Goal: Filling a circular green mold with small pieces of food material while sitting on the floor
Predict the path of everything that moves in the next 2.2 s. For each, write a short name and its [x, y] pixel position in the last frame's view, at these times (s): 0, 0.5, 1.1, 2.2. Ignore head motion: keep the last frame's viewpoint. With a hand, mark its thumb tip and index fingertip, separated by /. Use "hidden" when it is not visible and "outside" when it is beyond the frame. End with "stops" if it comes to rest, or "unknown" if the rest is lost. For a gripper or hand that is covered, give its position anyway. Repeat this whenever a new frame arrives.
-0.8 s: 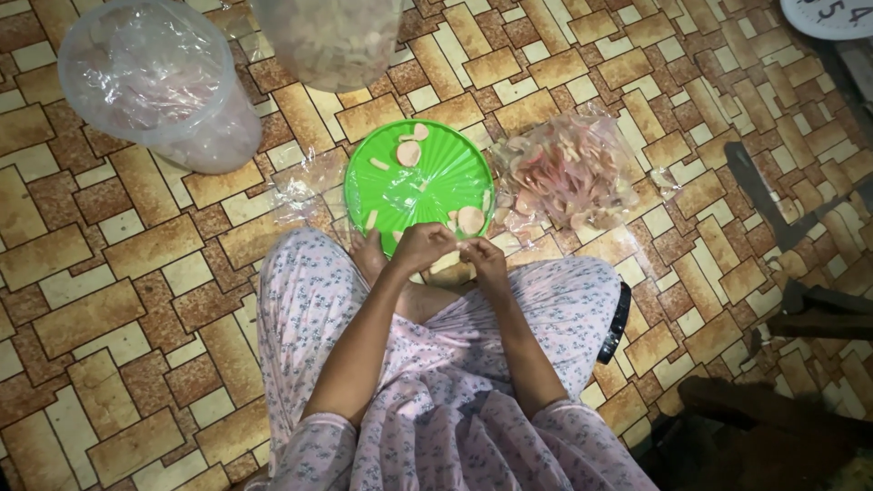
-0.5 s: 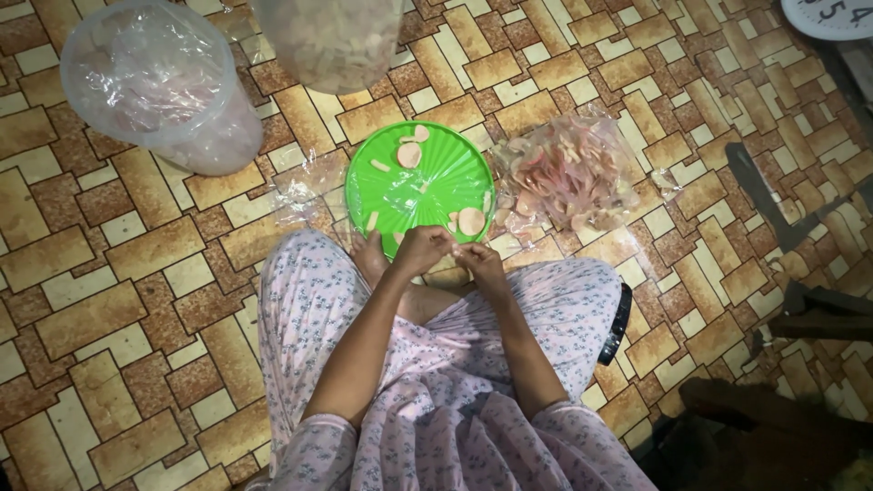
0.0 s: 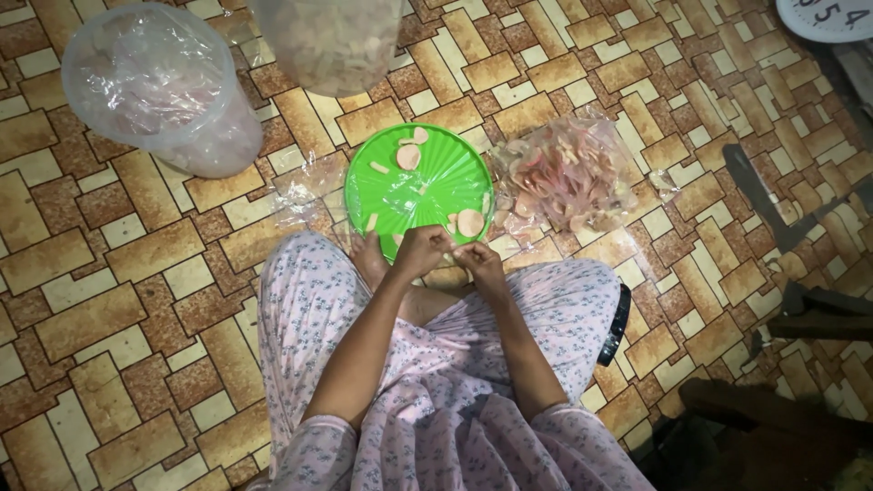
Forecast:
small clear plastic packet of food pieces: [449, 259] [448, 258] [500, 235] hidden
left hand: [455, 245]/[455, 243] [447, 240]/[445, 244] [427, 216]/[432, 211] [351, 199]/[351, 186]
right hand: [449, 253]/[451, 248] [453, 254]/[456, 254] [511, 244]/[514, 244] [476, 243]/[476, 235]

